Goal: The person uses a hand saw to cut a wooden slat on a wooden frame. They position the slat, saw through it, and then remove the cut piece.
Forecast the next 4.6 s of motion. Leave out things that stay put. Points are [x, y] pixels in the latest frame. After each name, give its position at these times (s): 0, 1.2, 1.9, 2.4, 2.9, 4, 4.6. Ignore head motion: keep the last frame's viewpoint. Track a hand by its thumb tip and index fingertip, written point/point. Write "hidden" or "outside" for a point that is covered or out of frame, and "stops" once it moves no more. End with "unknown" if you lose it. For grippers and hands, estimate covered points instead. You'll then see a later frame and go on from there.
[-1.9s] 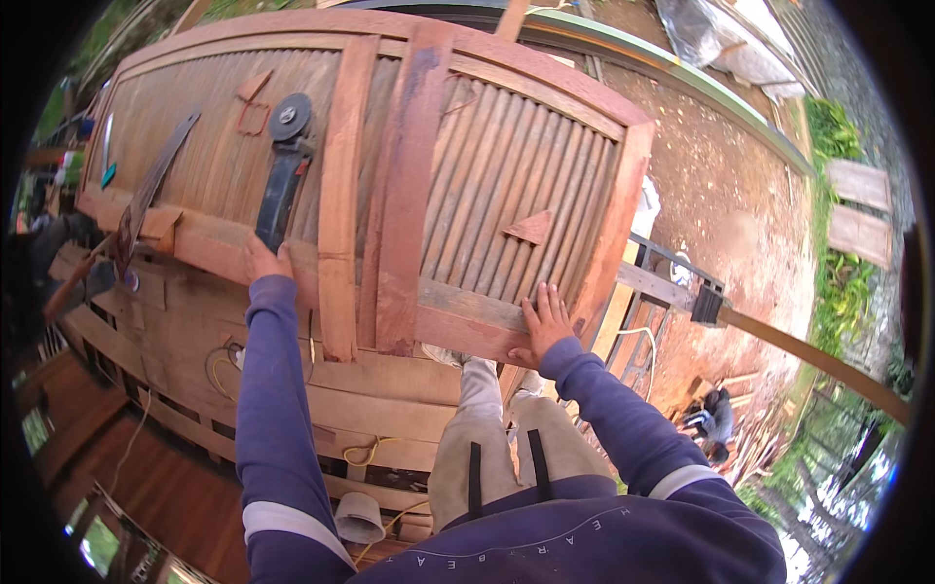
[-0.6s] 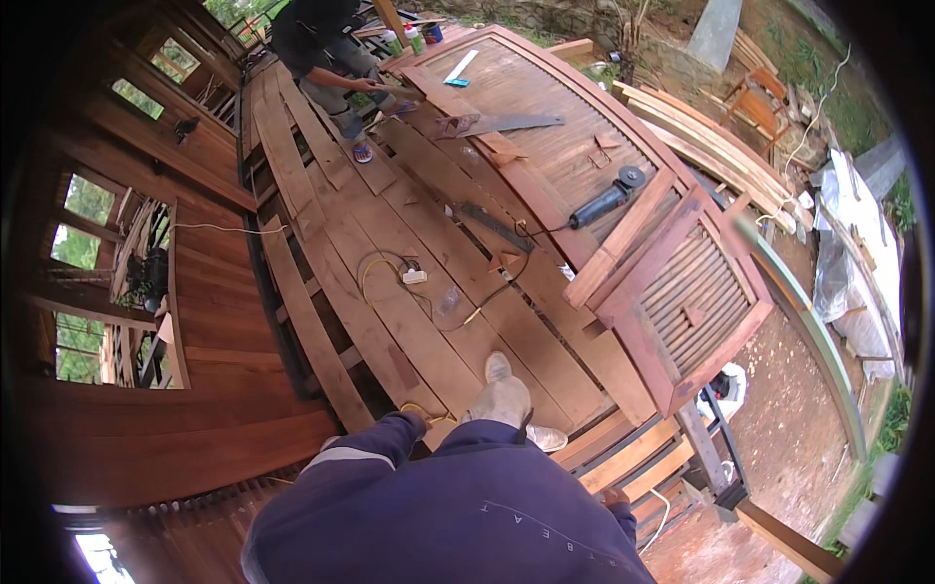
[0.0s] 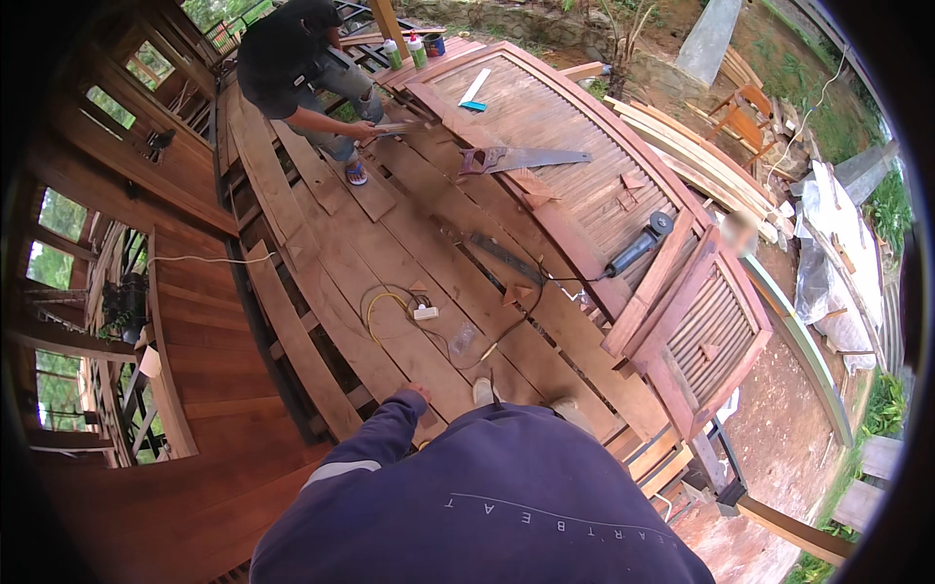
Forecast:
hand saw with reddish-brown handle: [523, 159] [537, 163] [558, 138] [647, 334] [661, 526] [729, 461] [706, 510]
left hand: [431, 392]/[430, 393] [481, 166]/[478, 174] [524, 140]/[522, 142] [609, 357]/[609, 350] [597, 511]/[610, 514] [521, 400]/[514, 397] [619, 364]/[611, 366]
right hand: [603, 462]/[603, 463] [524, 454]/[520, 460] [502, 420]/[506, 432] [569, 429]/[602, 434] [622, 520]/[619, 510] [688, 505]/[690, 503] [677, 531]/[678, 532]

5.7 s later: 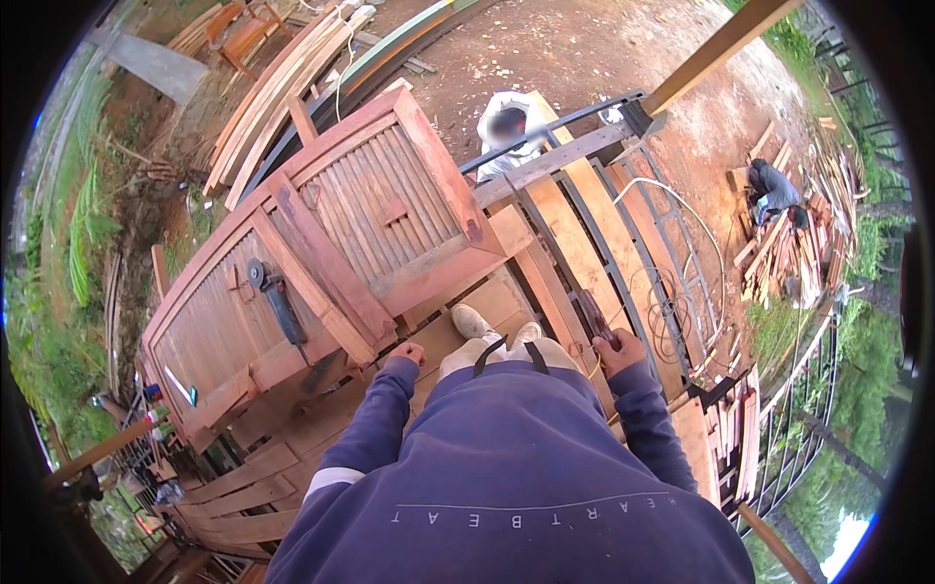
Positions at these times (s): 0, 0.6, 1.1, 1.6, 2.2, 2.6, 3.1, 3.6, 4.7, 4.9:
hand saw with reddish-brown handle: [583, 296] [554, 239] [494, 231] [543, 278] [540, 282] [532, 284] [546, 287] [557, 287] [556, 287] [529, 272]
left hand: [418, 349]/[421, 353] [440, 379]/[439, 383] [468, 386]/[472, 386] [449, 344]/[445, 344] [470, 191]/[427, 181] [460, 196]/[429, 180] stops
right hand: [597, 341]/[606, 347] [597, 288]/[604, 296] [557, 265]/[565, 269] [593, 299]/[598, 297] [597, 316]/[601, 309] [601, 314]/[605, 308] [613, 317]/[618, 309] [619, 312]/[623, 306] [621, 312]/[623, 305] [587, 302]/[591, 296]

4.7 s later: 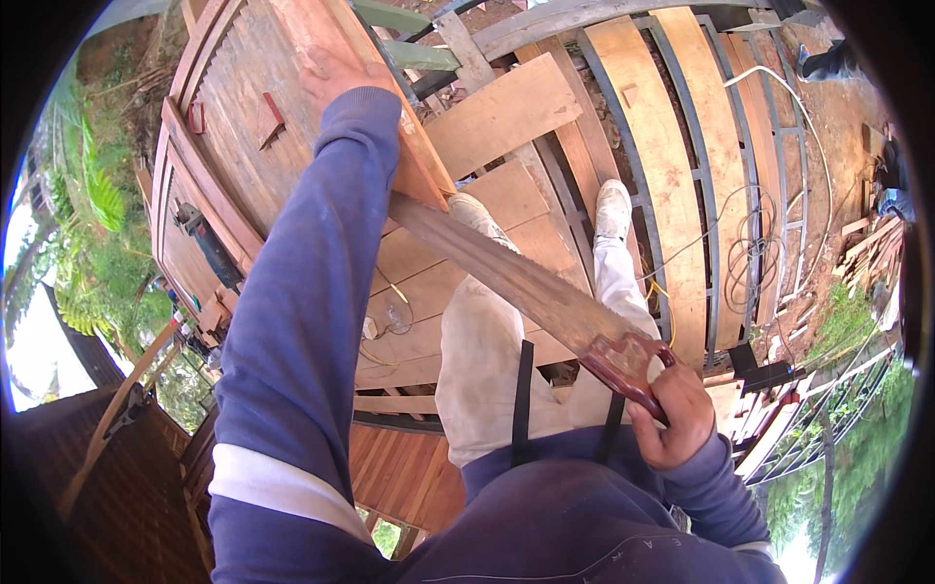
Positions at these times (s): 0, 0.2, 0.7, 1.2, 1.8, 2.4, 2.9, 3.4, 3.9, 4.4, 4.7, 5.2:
hand saw with reddish-brown handle: [536, 291] [474, 258] [498, 269] [537, 289] [535, 287] [578, 311] [569, 287] [545, 287] [545, 287] [536, 281] [542, 286] [497, 261]
left hand: [370, 63]/[309, 52] [373, 62]/[311, 49] [368, 63]/[307, 53] [372, 66]/[309, 53] [370, 60]/[309, 48] [386, 63]/[319, 62] [391, 62]/[323, 43] [380, 64]/[310, 46] stops
right hand: [637, 407]/[649, 397] [580, 361]/[593, 354] [605, 377]/[619, 367] [641, 388]/[651, 380] [643, 400]/[659, 393] [681, 410]/[689, 411] [676, 400]/[692, 398] [663, 402]/[680, 397] [664, 400]/[681, 393] [643, 385]/[659, 379] [655, 396]/[667, 387] [610, 367]/[626, 354]

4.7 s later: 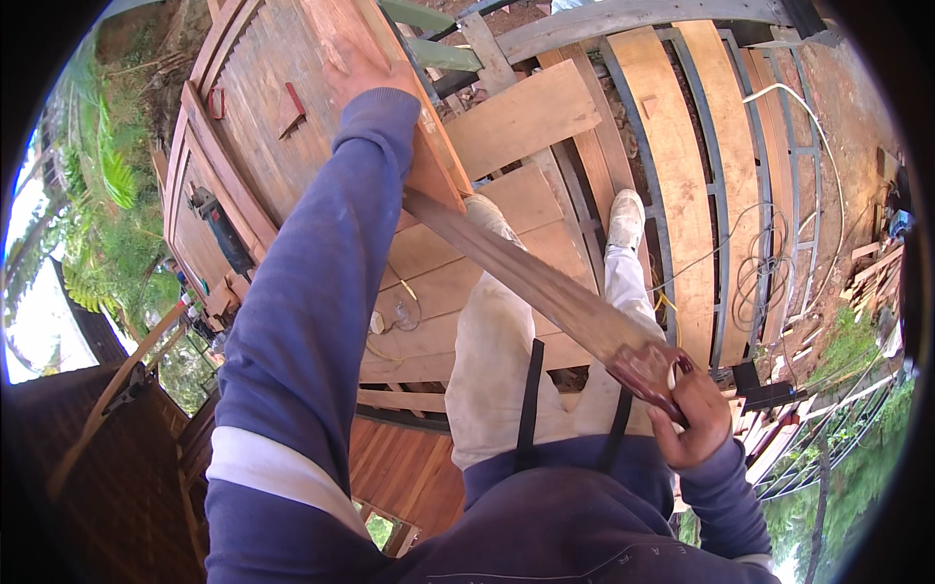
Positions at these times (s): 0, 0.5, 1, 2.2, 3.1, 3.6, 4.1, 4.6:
hand saw with reddish-brown handle: [551, 292] [508, 265] [551, 291] [614, 301] [605, 303] [569, 302] [556, 297] [547, 299]
left hand: [395, 63]/[333, 43] [397, 61]/[334, 41] [395, 65]/[332, 46] [402, 59]/[340, 38] [417, 60]/[345, 38] unknown
right hand: [655, 408]/[667, 400] [613, 376]/[629, 364] [653, 397]/[666, 389] [704, 412]/[715, 407] [693, 433]/[704, 421] [652, 425]/[661, 416] [645, 437]/[659, 432] [647, 436]/[661, 433]

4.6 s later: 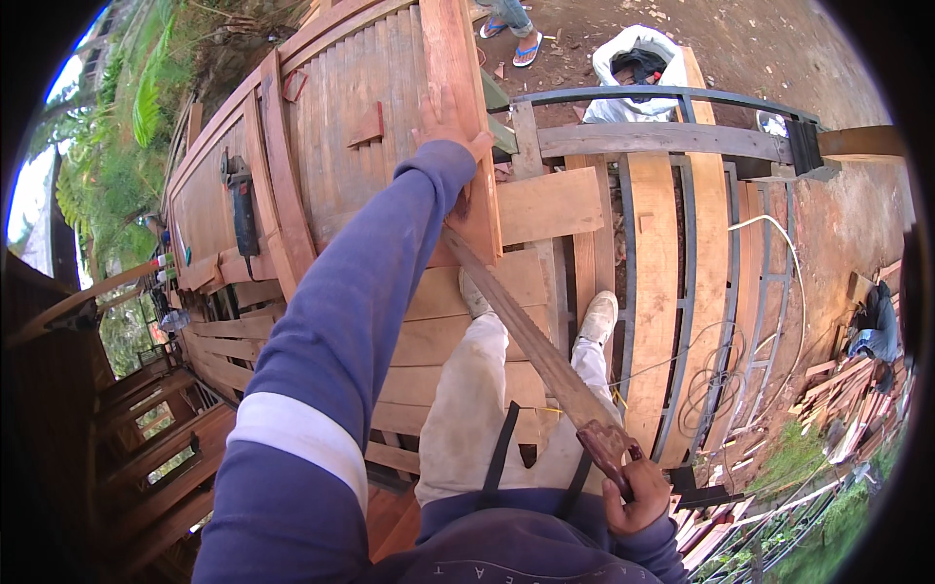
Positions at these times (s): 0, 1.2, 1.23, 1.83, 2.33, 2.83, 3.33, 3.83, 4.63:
hand saw with reddish-brown handle: [544, 356] [530, 349] [533, 352] [537, 342] [550, 360] [536, 339] [549, 354] [545, 345] [535, 330]
right hand: [611, 481]/[624, 479] [599, 470]/[610, 466] [600, 472]/[611, 469] [601, 462]/[615, 459] [611, 473]/[624, 471] [603, 456]/[618, 454] [613, 462]/[627, 457] [609, 452]/[624, 447] [607, 438]/[622, 438]

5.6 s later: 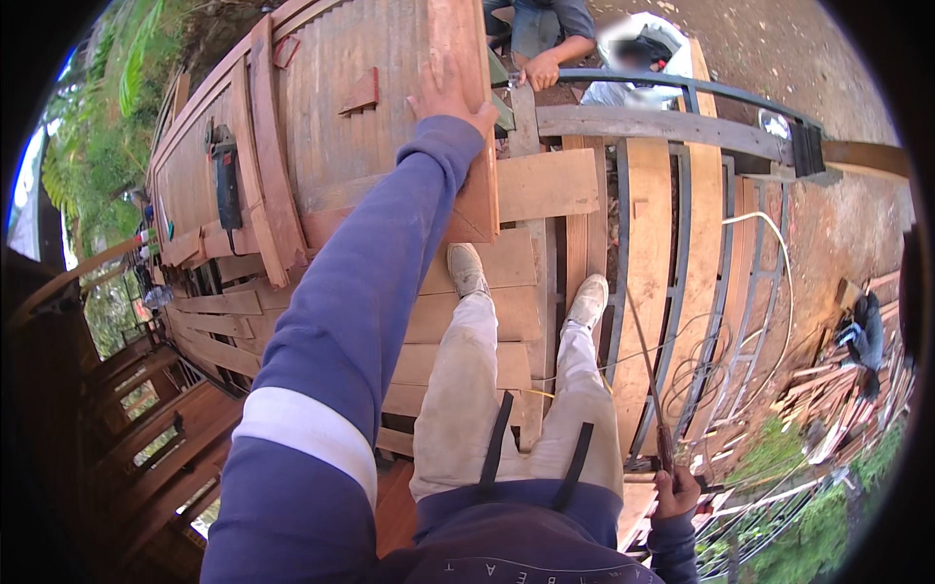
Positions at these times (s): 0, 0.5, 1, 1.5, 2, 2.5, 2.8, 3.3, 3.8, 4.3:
hand saw with reddish-brown handle: [653, 394] [643, 336] [635, 303] [625, 296] [597, 350] [563, 334] [552, 338] [538, 333] [538, 339] [547, 337]
right hand: [662, 473]/[661, 479] [646, 455]/[648, 440] [647, 432]/[648, 420] [642, 421]/[646, 406] [638, 470]/[645, 465] [619, 463]/[631, 461] [614, 461]/[627, 460] [602, 451]/[617, 452] [605, 463]/[619, 462] [606, 456]/[620, 455]

